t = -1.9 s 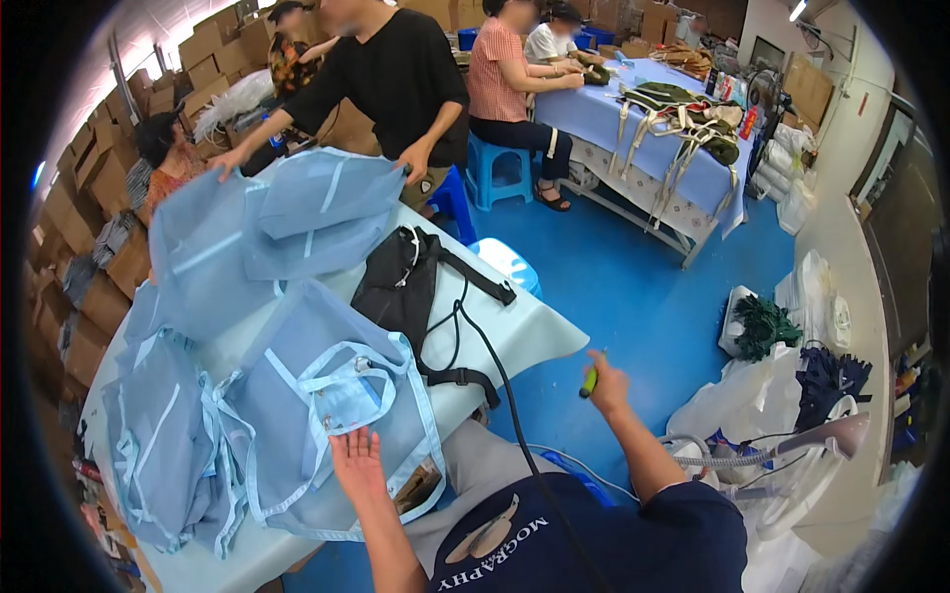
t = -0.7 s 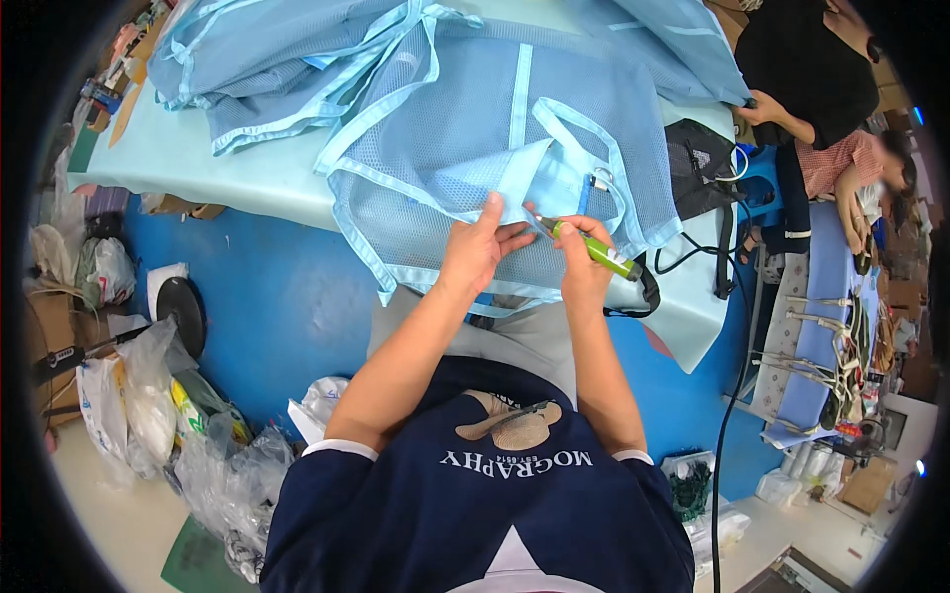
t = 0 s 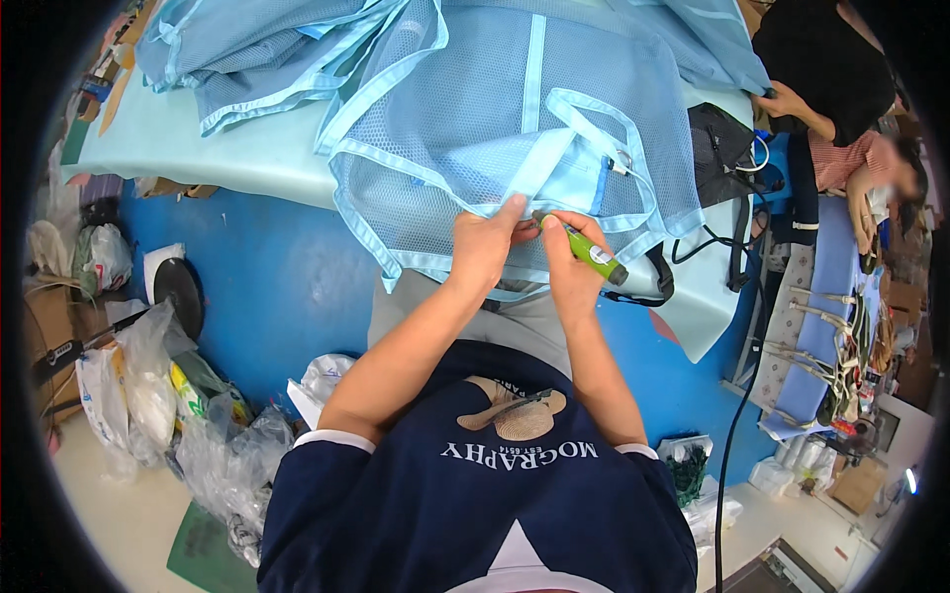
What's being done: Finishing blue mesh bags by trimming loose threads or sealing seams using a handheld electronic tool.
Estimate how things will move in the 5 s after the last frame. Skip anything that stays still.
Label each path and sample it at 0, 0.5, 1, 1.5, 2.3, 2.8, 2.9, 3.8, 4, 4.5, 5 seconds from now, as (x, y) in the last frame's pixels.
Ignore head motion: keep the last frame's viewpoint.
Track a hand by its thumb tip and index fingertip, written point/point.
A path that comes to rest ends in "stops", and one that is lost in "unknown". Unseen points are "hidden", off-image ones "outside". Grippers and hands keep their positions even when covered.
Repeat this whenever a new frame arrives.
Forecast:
green handheld thread trimmer: (588, 251) (582, 256) (570, 257) (569, 259) (570, 256) (569, 254) (574, 256) (567, 262) stops
right hand: (551, 221)/(557, 216) (548, 221)/(561, 214) (542, 227)/(556, 216) (541, 227)/(556, 215) (543, 223)/(559, 213) (539, 226)/(554, 214) (543, 225)/(559, 213) (540, 230)/(555, 218) stops

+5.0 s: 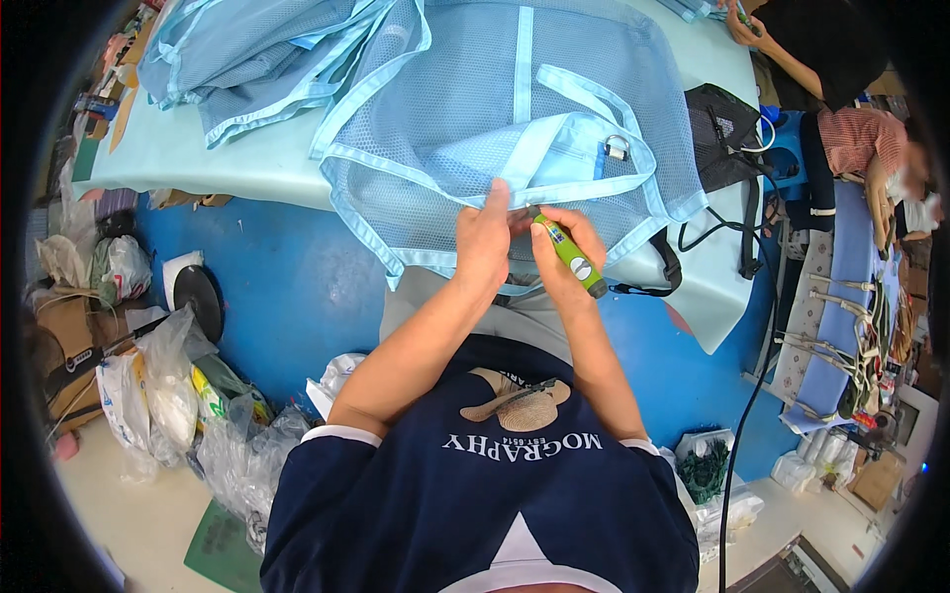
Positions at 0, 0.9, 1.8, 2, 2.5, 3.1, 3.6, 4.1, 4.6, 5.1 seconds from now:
green handheld thread trimmer: (570, 255) (576, 258) (573, 254) (572, 253) (569, 251) (569, 247) (575, 244) (574, 243) (581, 237) (583, 237)

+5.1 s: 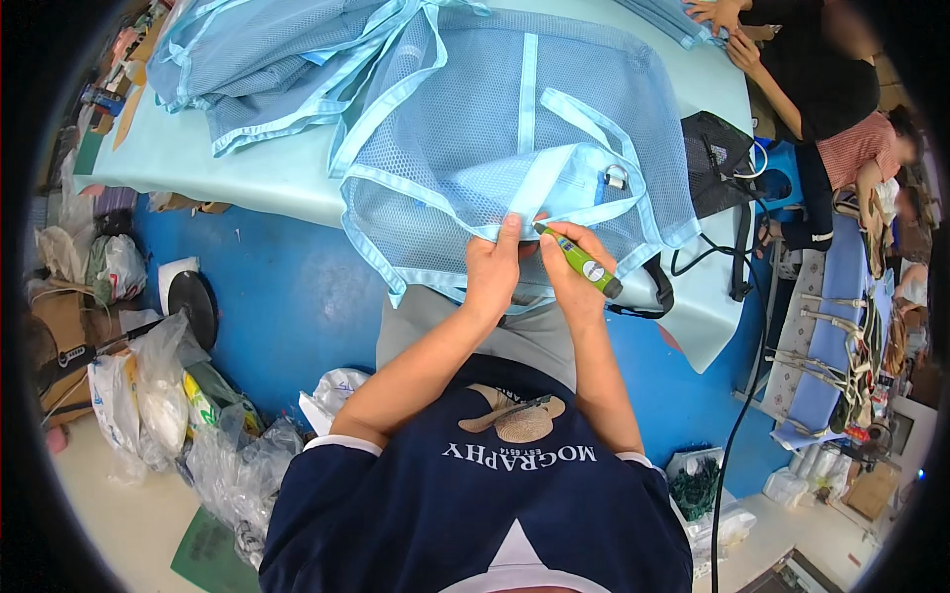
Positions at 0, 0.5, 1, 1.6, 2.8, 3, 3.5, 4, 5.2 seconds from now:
left hand: (516, 214)/(536, 211) (517, 212)/(536, 208) (515, 213)/(534, 209) (513, 210)/(533, 208) (527, 227)/(530, 214) stops

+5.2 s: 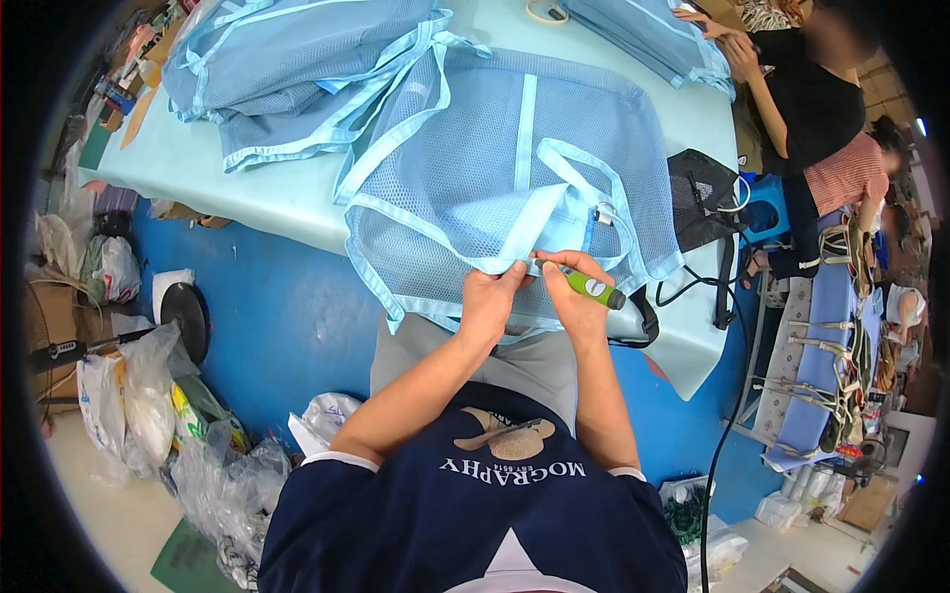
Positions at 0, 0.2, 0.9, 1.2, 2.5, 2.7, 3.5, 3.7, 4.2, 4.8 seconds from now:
green handheld thread trimmer: (583, 283) (583, 290) (635, 311) (640, 254) (653, 268) (655, 270) (652, 263) (673, 271) (632, 377) (583, 372)
blue mesh bag with pocket: (509, 193) (511, 194) (487, 186) (486, 186) (483, 190) (482, 188) (479, 188) (493, 189) (488, 187) (491, 199)
left hand: (526, 262)/(531, 253) (524, 262)/(529, 253) (460, 259)/(480, 268) (470, 213)/(475, 183) (454, 367)/(485, 362) (446, 359)/(478, 350) (501, 13)/outside (582, 196)/(588, 183) (457, 322)/(453, 315) (509, 335)/(516, 348)
right hand: (549, 266)/(549, 256) (548, 267)/(553, 257) (628, 278)/(655, 264) (634, 227)/(656, 212) (652, 240)/(669, 230) (652, 240)/(669, 228) (650, 235)/(667, 221) (669, 242)/(681, 228) (634, 339)/(655, 330) (578, 343)/(590, 333)

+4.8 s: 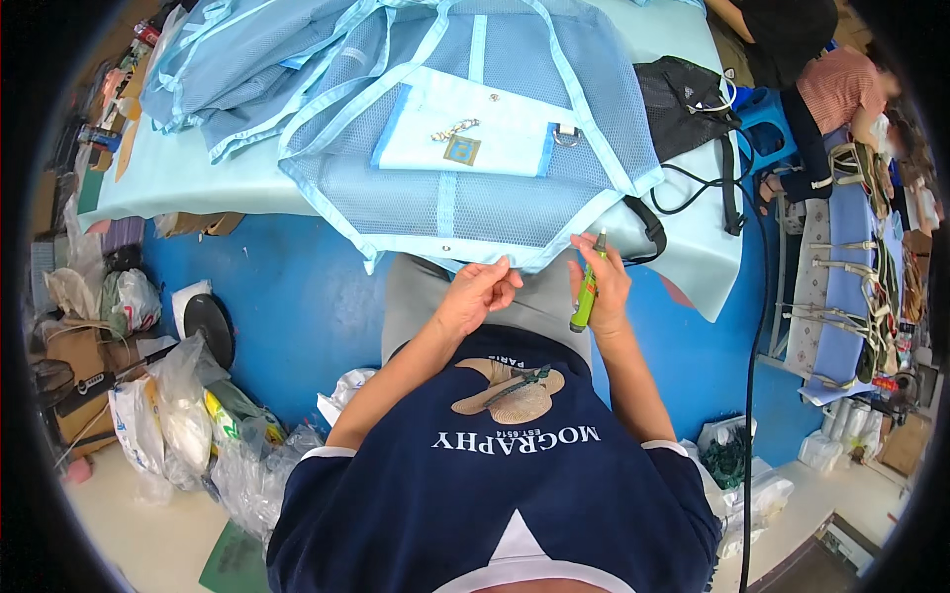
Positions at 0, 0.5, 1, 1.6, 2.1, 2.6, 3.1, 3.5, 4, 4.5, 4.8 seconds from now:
green handheld thread trimmer: (588, 289) (621, 291) (611, 304) (609, 306) (610, 307) (610, 305) (609, 300) (608, 304) (600, 298) (582, 285) (585, 284)
blue mesh bag with pocket: (468, 133) (471, 129) (466, 131) (467, 132) (468, 133) (470, 131) (469, 131) (468, 133) (485, 128) stops
left hand: (505, 262)/(515, 275) (536, 256)/(547, 250) (542, 273)/(553, 264) (549, 274)/(560, 264) (546, 275)/(559, 264) (547, 274)/(560, 263) (547, 273)/(562, 260) (547, 274)/(560, 260) (537, 272)/(546, 262) (524, 264)/(536, 255) (526, 261)/(538, 252)
right hand: (578, 261)/(586, 244) (594, 261)/(622, 230) (563, 287)/(578, 263) (565, 284)/(580, 259) (566, 285)/(581, 261) (564, 287)/(579, 262) (564, 280)/(580, 257) (560, 282)/(573, 259) (563, 280)/(572, 258) (552, 267)/(562, 250) (551, 267)/(562, 250)

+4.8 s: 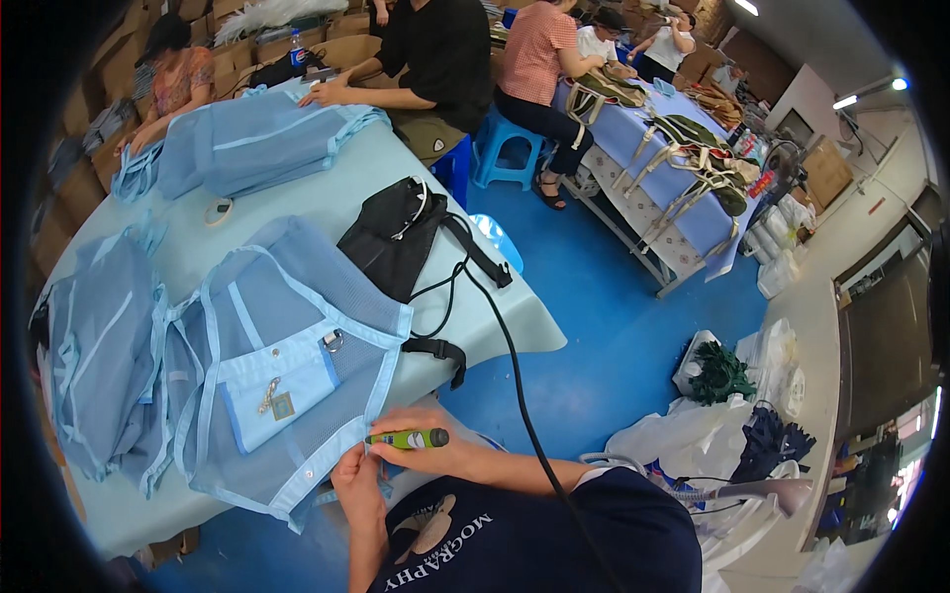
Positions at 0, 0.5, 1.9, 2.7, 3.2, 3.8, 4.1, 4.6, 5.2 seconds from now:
green handheld thread trimmer: (411, 439) (408, 438) (429, 426) (432, 415) (433, 419) (433, 420) (435, 420) (431, 415) (427, 424)
blue mesh bag with pocket: (285, 374) (284, 373) (282, 379) (273, 388) (274, 390) (274, 389) (273, 389) (272, 385) (268, 381)
right hand: (380, 448)/(377, 432) (379, 447)/(377, 432) (396, 438)/(388, 422) (398, 425)/(391, 415) (397, 432)/(391, 419) (396, 434)/(390, 420) (397, 432)/(390, 418) (393, 426)/(388, 412) (393, 434)/(387, 419)

